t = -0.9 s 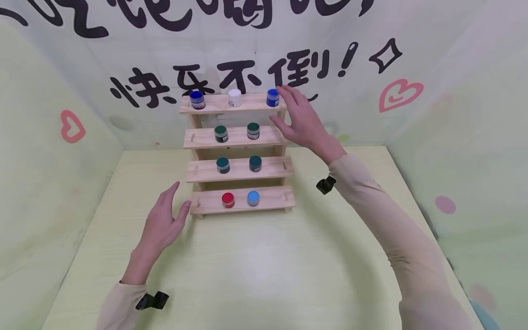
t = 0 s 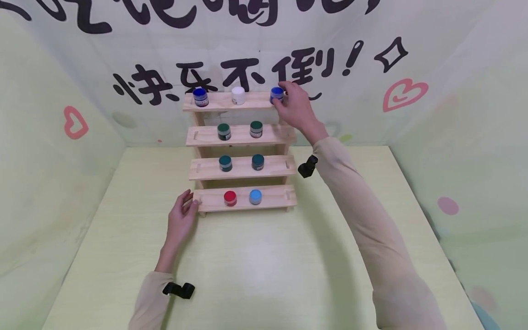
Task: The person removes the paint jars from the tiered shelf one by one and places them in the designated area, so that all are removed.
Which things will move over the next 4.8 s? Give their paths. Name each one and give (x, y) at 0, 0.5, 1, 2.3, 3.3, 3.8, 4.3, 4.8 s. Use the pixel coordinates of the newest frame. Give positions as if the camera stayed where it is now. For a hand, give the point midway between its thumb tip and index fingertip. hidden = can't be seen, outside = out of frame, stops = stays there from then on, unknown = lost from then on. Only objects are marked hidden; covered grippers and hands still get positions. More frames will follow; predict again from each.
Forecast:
blue-lidded paint jar: (276, 95) (279, 94) (299, 91) (311, 126) (310, 150) (306, 155) stops
right hand: (277, 90) (280, 90) (299, 87) (312, 124) (311, 149) (308, 153) (310, 144) (313, 126)

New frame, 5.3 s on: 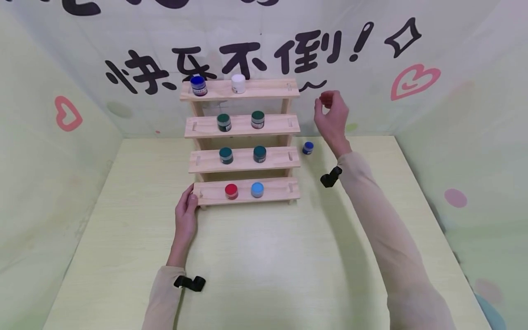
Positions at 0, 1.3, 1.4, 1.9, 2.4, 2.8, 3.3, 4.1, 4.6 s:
white paint jar: (238, 83) (238, 83) (238, 83) (238, 83) (238, 83) (239, 83) (243, 78) (272, 73) (293, 72)
right hand: (322, 96) (284, 67) (280, 67) (257, 70) (242, 76) (238, 78) (242, 73) (273, 69) (295, 67)

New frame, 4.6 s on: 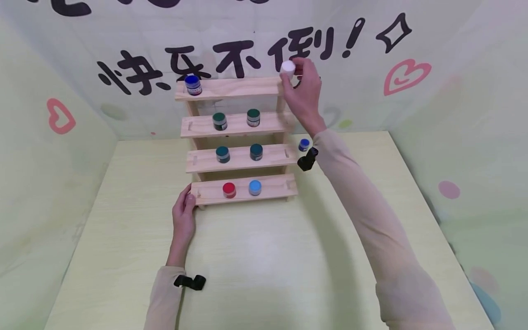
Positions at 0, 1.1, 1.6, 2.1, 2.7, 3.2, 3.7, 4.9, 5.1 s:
white paint jar: (287, 70) (320, 76) (325, 87) (330, 99) (333, 112) (332, 123) (329, 131) (321, 143) (319, 145)
right hand: (289, 65) (322, 72) (328, 83) (332, 96) (335, 109) (333, 120) (330, 128) (325, 140) (326, 135)

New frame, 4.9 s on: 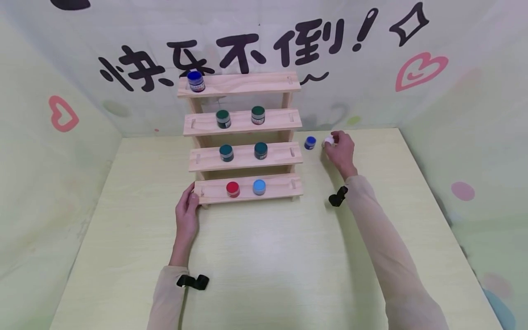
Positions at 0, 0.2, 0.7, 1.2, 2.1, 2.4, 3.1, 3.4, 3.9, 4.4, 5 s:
dark blue paint jar: (196, 82) (196, 82) (196, 82) (196, 82) (196, 82) (196, 82) (196, 82) (196, 82) (196, 79) (197, 79) (214, 66)
right hand: (332, 138) (334, 133) (335, 112) (328, 87) (278, 59) (259, 59) (226, 61) (213, 64) (193, 71) (193, 74) (209, 59)

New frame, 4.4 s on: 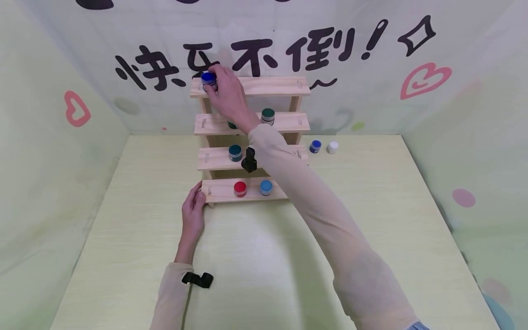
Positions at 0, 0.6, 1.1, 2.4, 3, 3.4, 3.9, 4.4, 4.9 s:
dark blue paint jar: (210, 81) (227, 69) (270, 64) (367, 83) (373, 103) (370, 120) (361, 134) (355, 143) (351, 146)
right hand: (207, 75) (225, 62) (268, 57) (368, 77) (373, 98) (371, 114) (362, 131) (355, 140) (352, 144)

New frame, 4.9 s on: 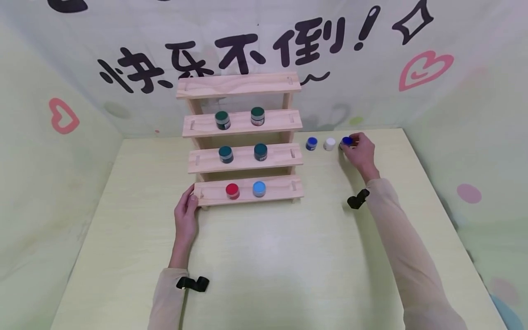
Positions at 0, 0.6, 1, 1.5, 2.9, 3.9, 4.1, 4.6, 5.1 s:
green-lidded paint jar: (257, 115) (257, 115) (257, 115) (257, 115) (257, 115) (258, 115) (257, 115) (260, 115) (279, 113)
right hand: (349, 140) (348, 143) (351, 139) (350, 124) (299, 103) (257, 109) (256, 110) (260, 112) (278, 110)

